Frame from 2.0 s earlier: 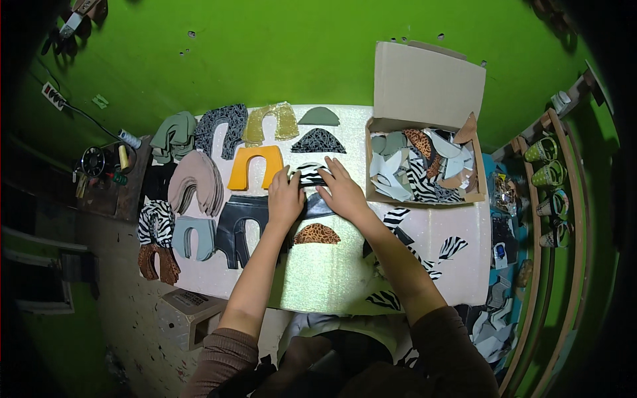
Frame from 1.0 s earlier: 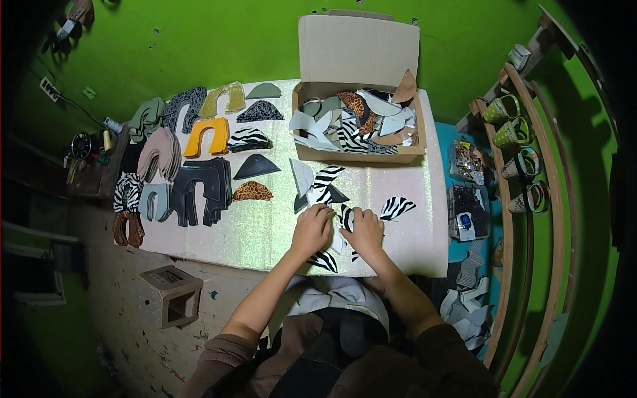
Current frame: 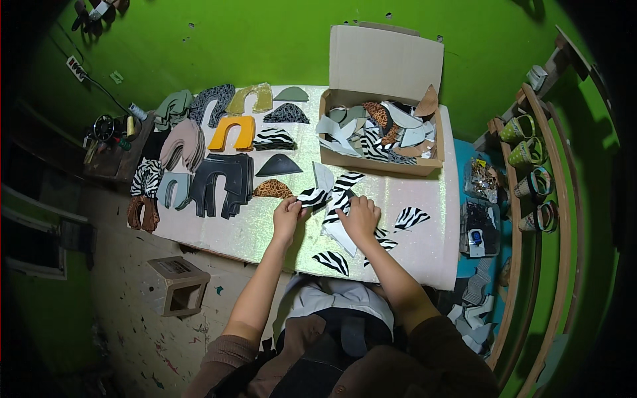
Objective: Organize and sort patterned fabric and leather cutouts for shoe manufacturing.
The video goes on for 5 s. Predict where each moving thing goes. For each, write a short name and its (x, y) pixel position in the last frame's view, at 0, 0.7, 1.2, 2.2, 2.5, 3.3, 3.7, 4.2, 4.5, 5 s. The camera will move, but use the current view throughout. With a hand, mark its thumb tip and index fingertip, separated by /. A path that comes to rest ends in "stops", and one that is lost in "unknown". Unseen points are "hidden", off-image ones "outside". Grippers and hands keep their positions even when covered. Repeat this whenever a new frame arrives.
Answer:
zebra-print half-moon cutout: (313, 198) (306, 196) (281, 162) (271, 137) stops
zebra-print cutout with white backing: (322, 176) (322, 176) (322, 176) (322, 176) (321, 179) (311, 201) (311, 208) (322, 216) hidden hidden
zebra-print half-moon cutout: (346, 182) (346, 182) (346, 182) (346, 182) (346, 182) (341, 185) (325, 196) (324, 211) (317, 212) (315, 215)
zebra-print half-moon cutout: (331, 262) (331, 262) (331, 262) (331, 262) (331, 262) (331, 262) (331, 262) (331, 262) (331, 262) (322, 250)
left hand: (300, 201)/(300, 197) (298, 194)/(307, 191) (275, 166)/(279, 158) (279, 179)/(283, 159) (311, 199)/(314, 183) (303, 202)/(304, 201) (298, 196)/(314, 203) (325, 216)/(327, 209) (310, 218)/(313, 209) (308, 220)/(310, 211)
right hand: (341, 211)/(352, 203) (312, 191)/(310, 184) (289, 172)/(284, 156) (312, 195)/(308, 181) (322, 193)/(336, 176) (350, 191)/(344, 175) (354, 189)/(352, 187) (331, 209)/(329, 203) (326, 258)/(330, 242) (330, 253)/(329, 248)

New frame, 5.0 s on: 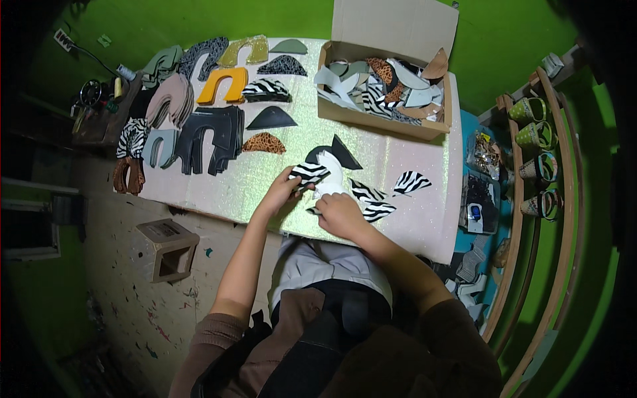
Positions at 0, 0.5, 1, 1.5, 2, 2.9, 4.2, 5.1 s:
zebra-print half-moon cutout: (316, 211) (307, 184) (301, 174) (272, 135) (262, 86) (268, 90) stops
left hand: (301, 178)/(305, 168) (295, 165)/(311, 181) (295, 181)/(303, 169) (275, 155)/(268, 129) (264, 105)/(259, 81) (261, 109)/(257, 95) (266, 123)/(266, 94) (315, 174)/(319, 155)
right hand: (324, 216)/(323, 209) (322, 187)/(320, 178) (306, 188)/(303, 155) (282, 150)/(282, 122) (275, 101)/(277, 81) (284, 107)/(291, 92) (274, 120)/(278, 95) (347, 168)/(355, 154)

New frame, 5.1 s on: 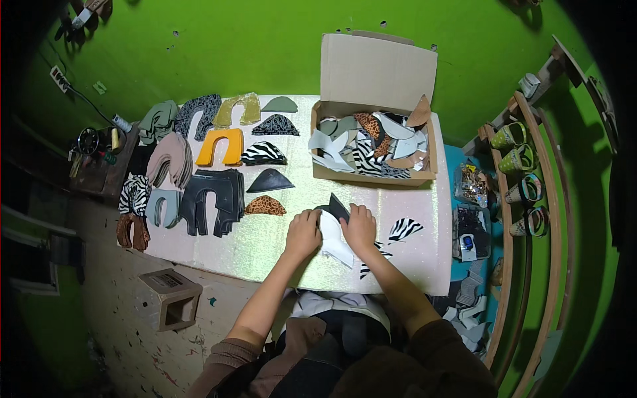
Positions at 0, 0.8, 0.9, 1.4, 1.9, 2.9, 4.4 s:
leopard-print cutout with dark backing: (338, 208) (315, 225) (309, 226) (271, 203) (274, 203) (271, 205) hidden
leopard-print cutout with dark backing: (321, 209) (321, 209) (321, 209) (321, 209) (321, 209) (331, 213) (269, 203)
left hand: (315, 229)/(317, 211) (309, 228)/(307, 214) (299, 229)/(297, 218) (264, 207)/(262, 198) (268, 213)/(270, 195) (318, 233)/(319, 223) (255, 206)/(254, 196)
right hand: (344, 220)/(350, 206) (336, 224)/(333, 219) (331, 224)/(327, 218) (286, 204)/(286, 196) (279, 214)/(283, 197) (342, 215)/(338, 208) (284, 195)/(285, 194)

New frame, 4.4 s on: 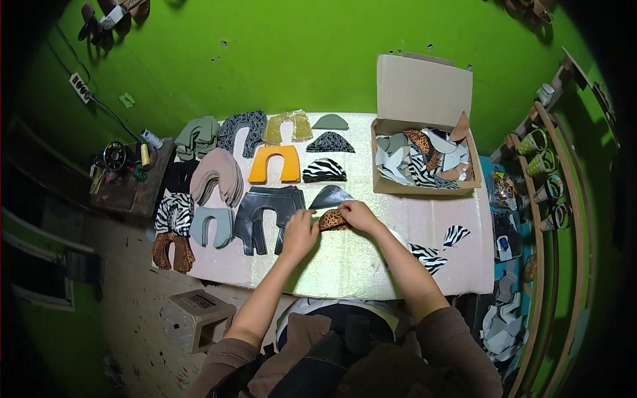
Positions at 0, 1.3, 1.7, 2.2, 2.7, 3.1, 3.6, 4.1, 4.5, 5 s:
tan cutouts with white backing: (395, 247) (395, 247) (392, 243) (395, 246) (397, 238) (379, 245) (350, 248) (329, 244) (321, 241) (321, 239)
left hand: (315, 223)/(312, 213) (331, 233)/(330, 215) (374, 257)/(375, 243) (390, 256)/(380, 239) (383, 235)/(383, 233) (359, 234)/(370, 238) (340, 236)/(353, 241) (323, 231)/(335, 236) (318, 227)/(329, 235) (318, 226)/(330, 232)
right hand: (341, 211)/(339, 210) (346, 233)/(345, 214) (389, 245)/(394, 226) (386, 236)/(390, 227) (399, 228)/(398, 222) (388, 237)/(385, 230) (361, 241)/(361, 233) (343, 238)/(342, 229) (336, 236)/(331, 226) (337, 239)/(335, 232)

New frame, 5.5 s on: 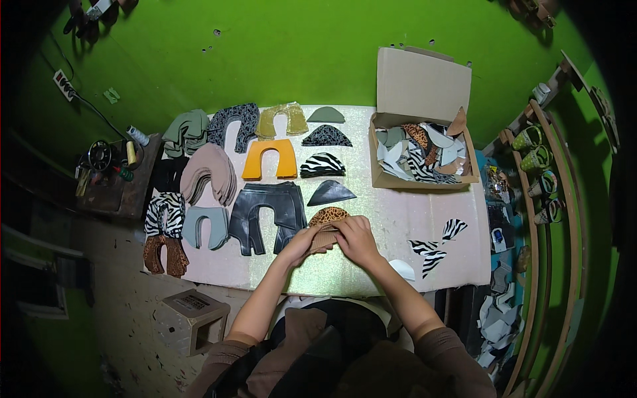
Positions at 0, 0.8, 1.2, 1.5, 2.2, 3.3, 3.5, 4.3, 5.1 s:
tan cutouts with white backing: (323, 239) (327, 239) (328, 240) (336, 245) (334, 242) stops
glossy tan cutout with white backing: (402, 269) (402, 269) (402, 269) (402, 269) (402, 269) (402, 269) (404, 267) (411, 260) (383, 253)
left hand: (320, 224)/(332, 230) (321, 222)/(332, 230) (332, 235)/(337, 237) (329, 254)/(322, 239) (318, 255)/(316, 237) (336, 251)/(332, 238) (360, 256)/(359, 246) (395, 265)/(394, 250) (365, 249)/(360, 249)
right hand: (338, 234)/(334, 222) (339, 236)/(339, 232) (339, 232)/(337, 222) (344, 243)/(341, 234) (344, 253)/(344, 234) (344, 253)/(342, 240) (371, 254)/(368, 243) (398, 264)/(396, 249) (386, 248)/(384, 244)

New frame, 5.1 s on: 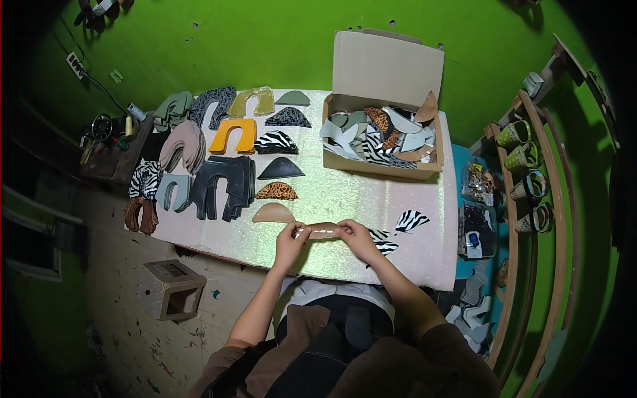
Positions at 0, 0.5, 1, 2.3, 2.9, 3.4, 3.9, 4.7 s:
glossy tan cutout with white backing: (321, 232) (276, 211) stops
zebra-print half-moon cutout: (378, 235) (378, 235) (378, 235) (367, 232) (364, 240) (364, 222) (332, 221) (274, 224)
left hand: (310, 228)/(307, 228) (263, 213)/(260, 206) (269, 218)/(267, 210) (343, 237)/(343, 234) (355, 245)/(354, 233) (356, 234)/(353, 227) (320, 227)/(317, 221) (262, 230)/(261, 222)
right hand: (334, 231)/(335, 228) (294, 216)/(298, 209) (296, 219)/(299, 209) (367, 238)/(363, 221) (365, 243)/(366, 236) (367, 222)/(369, 211) (347, 224)/(349, 219) (293, 225)/(291, 219)

